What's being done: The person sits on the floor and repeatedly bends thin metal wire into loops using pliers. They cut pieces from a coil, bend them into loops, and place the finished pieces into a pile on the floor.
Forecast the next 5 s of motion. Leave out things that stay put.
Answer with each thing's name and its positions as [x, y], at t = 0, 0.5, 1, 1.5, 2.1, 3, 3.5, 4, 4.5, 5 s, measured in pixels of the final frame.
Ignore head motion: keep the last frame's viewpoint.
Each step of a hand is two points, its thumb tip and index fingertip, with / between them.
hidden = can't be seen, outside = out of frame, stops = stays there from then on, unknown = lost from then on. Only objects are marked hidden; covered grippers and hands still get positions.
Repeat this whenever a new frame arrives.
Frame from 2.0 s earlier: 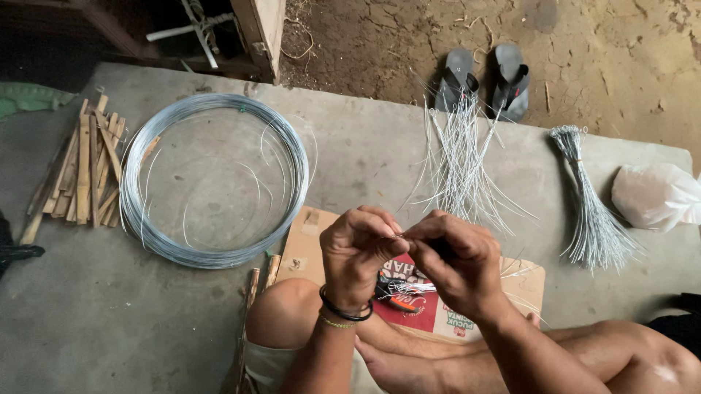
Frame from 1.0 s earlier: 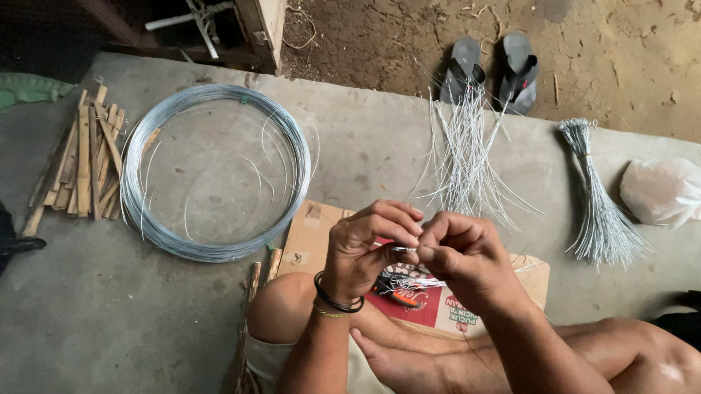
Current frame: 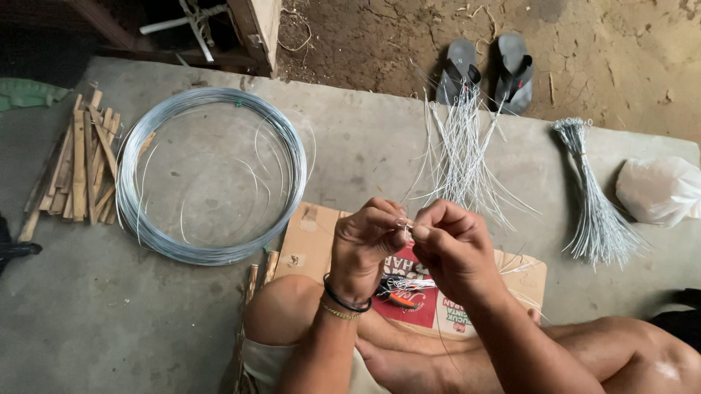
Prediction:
long thin metal wire: [409, 227] [401, 226] [409, 244] [406, 229] [407, 229] [394, 213] [419, 130] [460, 154] [480, 166] [481, 170]
grey metal pliers: hidden hidden hidden hidden hidden [440, 268] [437, 265] [435, 262] [418, 227] [408, 231]
left hand: [408, 237]/[401, 228] [407, 234]/[398, 228] [408, 257]/[408, 233] [413, 238]/[405, 233] [408, 240]/[406, 228] [392, 219]/[391, 213] [362, 204]/[362, 204] [382, 219]/[381, 219] [391, 226]/[388, 226] [390, 229]/[389, 228]
right hand: [424, 228]/[426, 233] [415, 235]/[419, 239] [428, 247]/[431, 249] [419, 241]/[427, 244] [429, 231]/[431, 236] [407, 216]/[406, 214] [403, 256]/[401, 245] [444, 276]/[440, 258] [409, 241]/[409, 221] [405, 231]/[403, 209]

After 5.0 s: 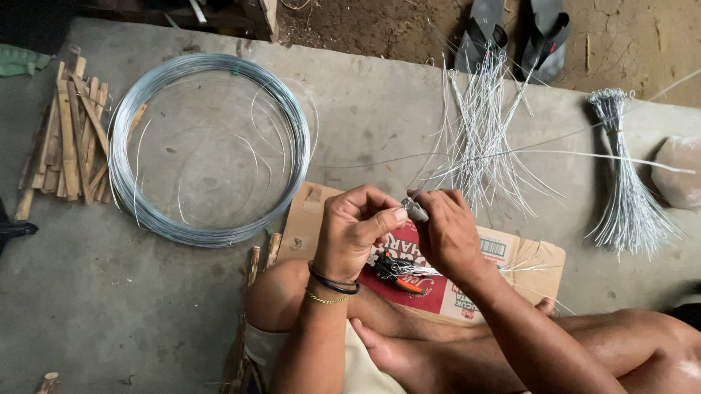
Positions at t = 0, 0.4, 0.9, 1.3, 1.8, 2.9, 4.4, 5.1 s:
long thin metal wire: [504, 151] [504, 156] [503, 155] [496, 156] [491, 133] [493, 119] [410, 195] [412, 214]
grey metal pliers: [418, 214] [420, 215] [423, 213] [427, 211] [435, 219] [443, 230] [424, 234] [420, 236]
left hand: [399, 214]/[397, 213] [401, 214]/[399, 215] [408, 208]/[403, 213] [406, 202]/[411, 211] [416, 216]/[421, 224] [429, 232]/[425, 237] [401, 191]/[397, 196] [397, 208]/[399, 208]
right hand: [415, 215]/[413, 191] [417, 218]/[415, 190] [417, 217]/[420, 198] [424, 219]/[425, 206] [425, 220]/[428, 202] [437, 229]/[433, 217] [424, 243]/[432, 232] [413, 223]/[421, 211]

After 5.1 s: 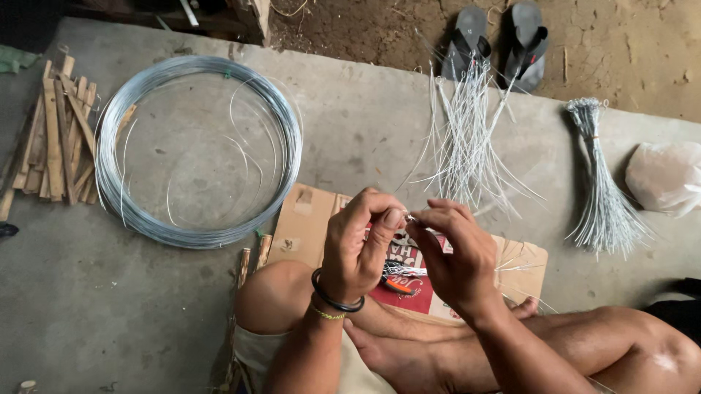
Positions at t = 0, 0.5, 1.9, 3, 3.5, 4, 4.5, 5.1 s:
long thin metal wire: [409, 217] [402, 217] [510, 177] [521, 200] [510, 175] [483, 143] [485, 128] [495, 138]
grey metal pliers: [415, 239] [412, 241] [436, 235] [437, 236] [439, 232] [432, 224] [423, 231] [419, 246]
left hand: [395, 211]/[396, 211] [387, 224]/[384, 219] [405, 227]/[407, 232] [420, 236]/[417, 242] [419, 232]/[417, 237] [418, 215]/[414, 219] [410, 209]/[407, 215] [410, 212]/[406, 213]
right hand: [410, 226]/[418, 214] [421, 216]/[417, 204] [421, 244]/[423, 237] [425, 227]/[426, 210] [432, 229]/[433, 218] [421, 236]/[424, 222] [426, 240]/[425, 224] [421, 256]/[420, 230]

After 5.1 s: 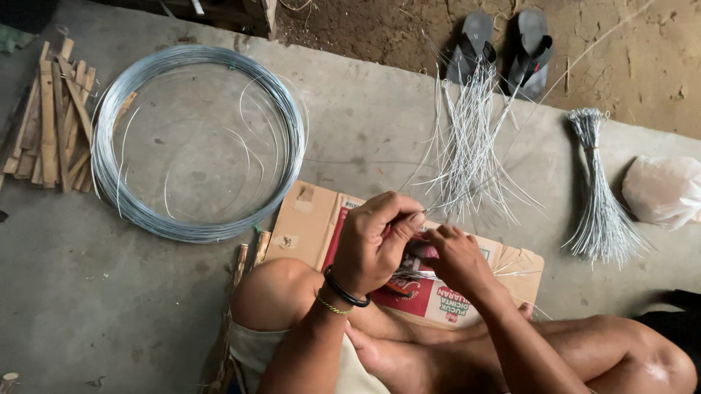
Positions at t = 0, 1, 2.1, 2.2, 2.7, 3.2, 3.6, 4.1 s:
long thin metal wire: [509, 142] [422, 218] [241, 259] [226, 260] [314, 195] [356, 196] [358, 186] [359, 184]
small bunch of looped wires: [425, 275] [425, 275] [425, 275] [425, 275] [425, 275] [425, 275] [445, 274] [478, 239]
left hand: [419, 213]/[415, 214] [409, 223]/[408, 212] [67, 294]/[98, 288] [25, 300]/[61, 293] [135, 210]/[87, 200] [350, 196]/[350, 180] [349, 191]/[353, 186] [348, 190]/[350, 185]
right hand: [423, 258]/[423, 231] [431, 234]/[426, 218] [356, 260]/[344, 240] [357, 248]/[342, 233] [347, 197]/[335, 192] [377, 204]/[377, 174] [421, 280]/[414, 265] [401, 301]/[399, 255]

